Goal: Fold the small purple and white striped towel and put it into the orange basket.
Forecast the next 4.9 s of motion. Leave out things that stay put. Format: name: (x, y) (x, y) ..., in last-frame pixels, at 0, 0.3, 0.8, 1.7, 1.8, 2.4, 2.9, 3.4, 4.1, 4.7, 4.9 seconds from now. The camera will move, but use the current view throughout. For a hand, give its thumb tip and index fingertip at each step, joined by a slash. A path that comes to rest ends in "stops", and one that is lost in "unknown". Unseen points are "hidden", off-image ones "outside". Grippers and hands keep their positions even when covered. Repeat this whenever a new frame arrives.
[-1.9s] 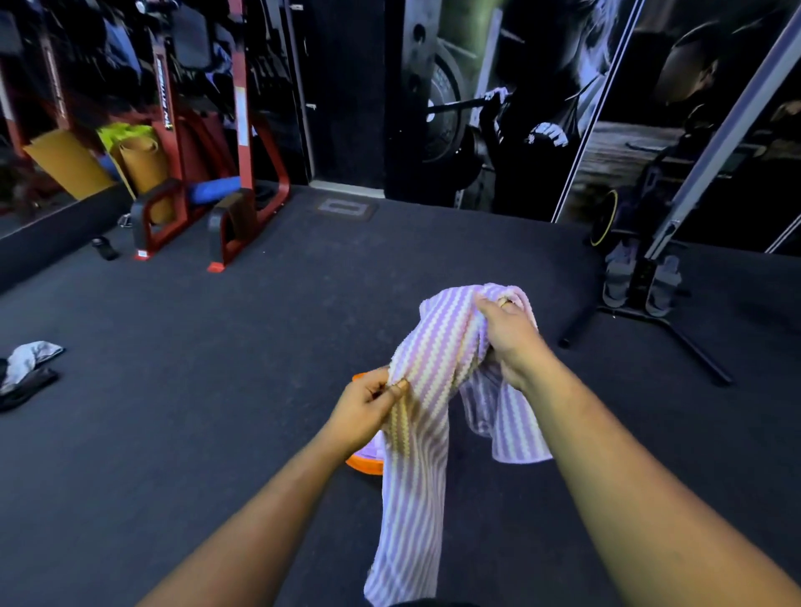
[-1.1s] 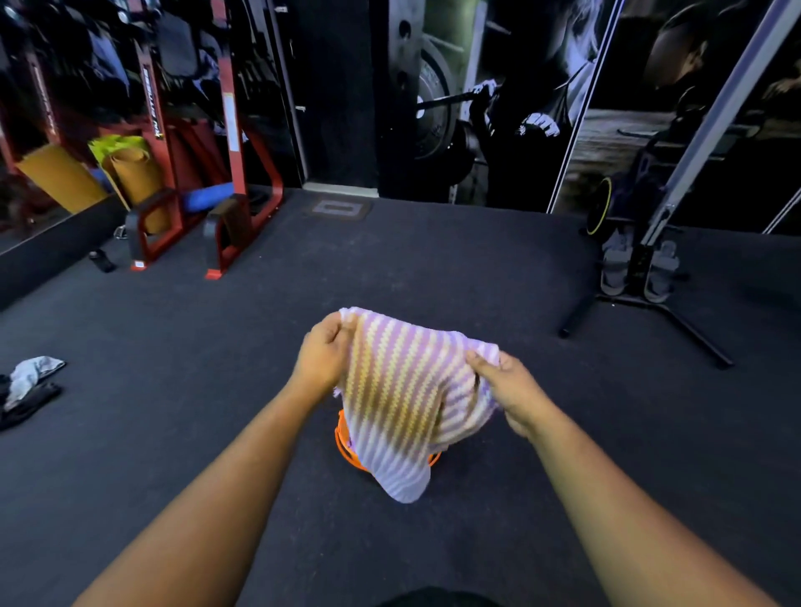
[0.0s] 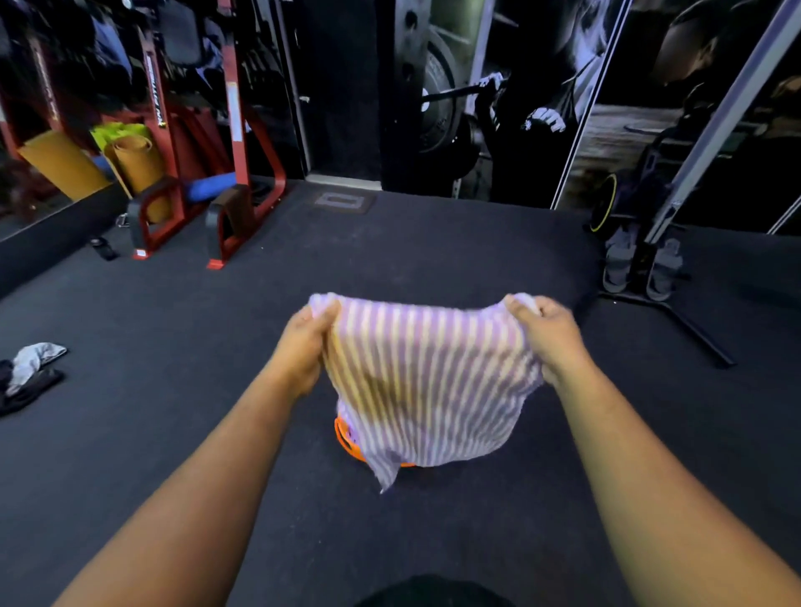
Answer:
small purple and white striped towel: (423, 378) (433, 386) (399, 368) (407, 371) (410, 367) (414, 324) (407, 363) (403, 446) (422, 390) (421, 376) (404, 354)
left hand: (340, 307)/(350, 315) (344, 282)/(356, 300) (337, 282)/(334, 289) (318, 303)/(293, 317) (318, 293)/(300, 301) (352, 270)/(343, 241) (342, 281)/(371, 299) (343, 362)/(346, 362) (323, 331)/(334, 336) (349, 308)/(321, 294) (341, 292)/(318, 278)
right hand: (510, 293)/(517, 319) (526, 295)/(517, 316) (500, 324)/(497, 323) (507, 309)/(516, 317) (514, 301)/(519, 307) (549, 225)/(570, 226) (481, 334)/(479, 337) (478, 366)/(473, 366) (514, 317)/(522, 305) (514, 334)/(523, 295) (524, 316)/(525, 299)

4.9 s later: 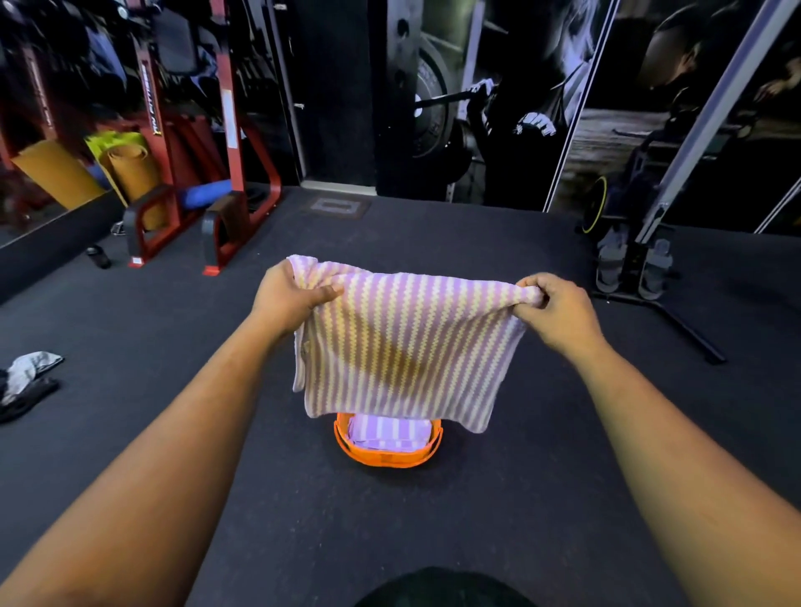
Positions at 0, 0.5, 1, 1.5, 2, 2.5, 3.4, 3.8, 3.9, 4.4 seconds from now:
small purple and white striped towel: (403, 347) (437, 338) (432, 313) (415, 349) (411, 363) (361, 336) (389, 345) (388, 399) (388, 406) (389, 415)
left hand: (341, 286)/(318, 275) (349, 300)/(319, 294) (322, 234)/(307, 237) (351, 274)/(363, 299) (337, 326)/(307, 305) (298, 342)/(299, 290) (348, 332)/(338, 339) (358, 388)/(352, 394) (360, 397)/(353, 403) (360, 416)/(357, 404)
right hand: (518, 308)/(518, 291) (527, 257)/(535, 250) (526, 220)/(531, 213) (486, 344)/(487, 335) (492, 329)/(505, 296) (435, 350)/(443, 297) (440, 340)/(438, 350) (429, 398)/(433, 407) (426, 406)/(434, 413) (422, 416)/(434, 414)

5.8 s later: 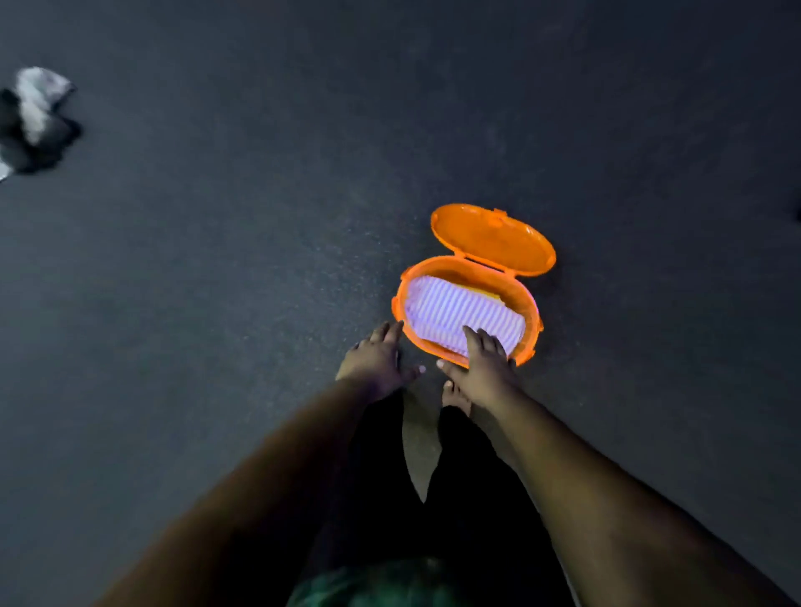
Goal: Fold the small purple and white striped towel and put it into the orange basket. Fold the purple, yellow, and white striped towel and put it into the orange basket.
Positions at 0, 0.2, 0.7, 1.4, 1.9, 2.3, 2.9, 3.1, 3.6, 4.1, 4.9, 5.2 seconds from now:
left hand: (419, 371)/(389, 321) (350, 436)/(298, 384) outside outside outside outside outside outside outside outside outside outside
right hand: (436, 365)/(463, 327) (374, 421)/(394, 357) outside outside outside outside outside outside outside outside outside outside

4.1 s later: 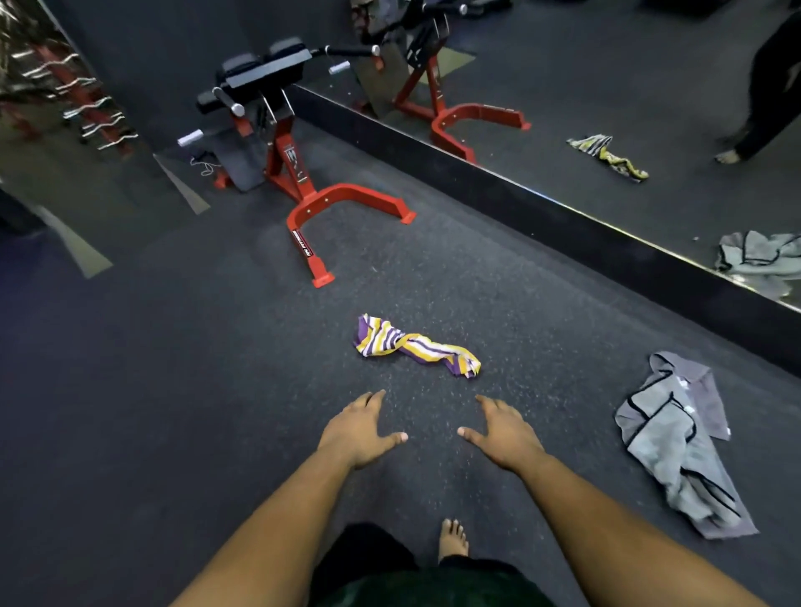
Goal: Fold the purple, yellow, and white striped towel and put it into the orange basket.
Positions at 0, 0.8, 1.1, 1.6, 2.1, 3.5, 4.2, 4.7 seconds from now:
purple, yellow and white striped towel: (416, 345) (416, 345) (416, 345) (420, 336) (466, 318) outside hidden hidden
left hand: (407, 432)/(379, 386) (431, 320)/(419, 313) (442, 348)/(433, 339) (448, 340)/(440, 331) (468, 304)/(472, 291) unknown
right hand: (458, 427)/(480, 393) (457, 329)/(469, 333) (465, 354)/(475, 356) (471, 346)/(476, 352) (488, 325)/(492, 334) unknown

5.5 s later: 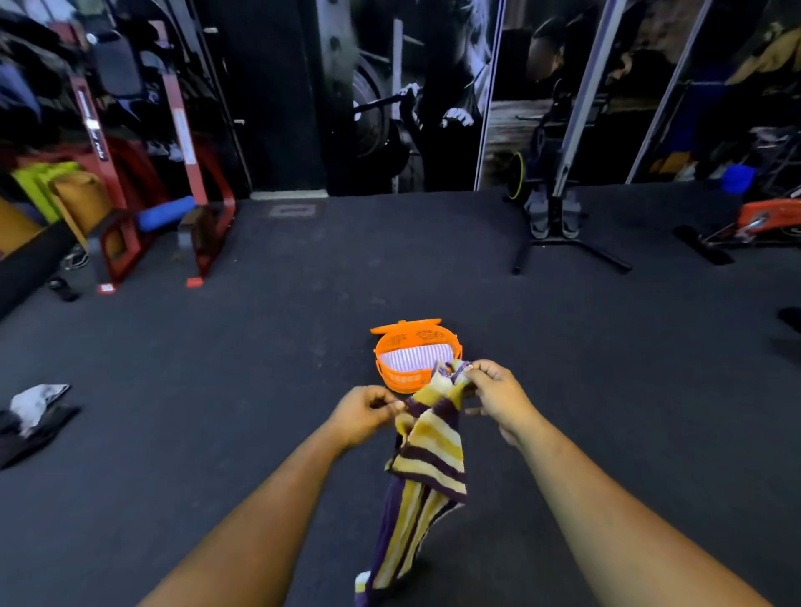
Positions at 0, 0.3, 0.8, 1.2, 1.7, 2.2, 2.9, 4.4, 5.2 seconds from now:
purple, yellow and white striped towel: (423, 466) (422, 365) (429, 304) (436, 293) (450, 296) (455, 303) (420, 314) (442, 324) (464, 323)
left hand: (397, 399)/(393, 410) (366, 312)/(365, 329) (409, 264)/(418, 257) (413, 279)/(401, 275) (423, 269)/(418, 271) (418, 263)/(413, 267) (359, 247)/(362, 254) (437, 280)/(438, 272) (440, 281)/(443, 280)
right hand: (469, 369)/(464, 377) (494, 300)/(488, 312) (441, 279)/(439, 271) (447, 254)/(452, 260) (453, 250)/(464, 252) (455, 253)/(463, 263) (468, 299)/(483, 303) (442, 280)/(440, 271) (447, 279)/(444, 279)

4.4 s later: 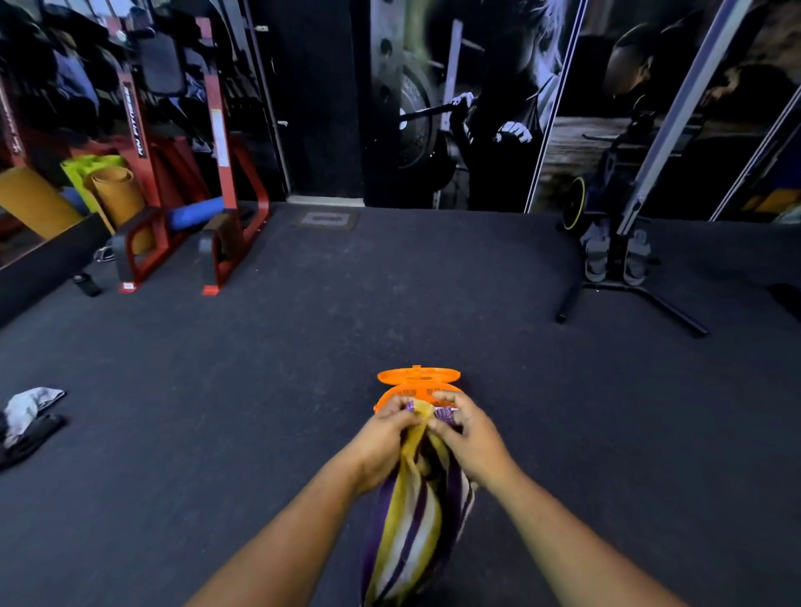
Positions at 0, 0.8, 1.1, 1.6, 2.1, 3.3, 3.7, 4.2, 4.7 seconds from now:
purple, yellow and white striped towel: (417, 507) (450, 514) (454, 506) (442, 510) (438, 477) (428, 384) (417, 329) (420, 467) (436, 411)
left hand: (422, 423)/(425, 412) (423, 433)/(427, 432) (406, 412)/(412, 419) (418, 414)/(426, 415) (417, 389)/(426, 386) (386, 382)/(377, 361) (391, 241)/(428, 239) (458, 415)/(444, 396) (383, 383)/(400, 383)
right hand: (431, 422)/(430, 406) (440, 419)/(434, 421) (439, 410)/(453, 415) (427, 404)/(419, 412) (436, 393)/(427, 372) (507, 290)/(520, 287) (433, 395)/(429, 359) (418, 350)/(438, 351) (476, 329)/(460, 331)

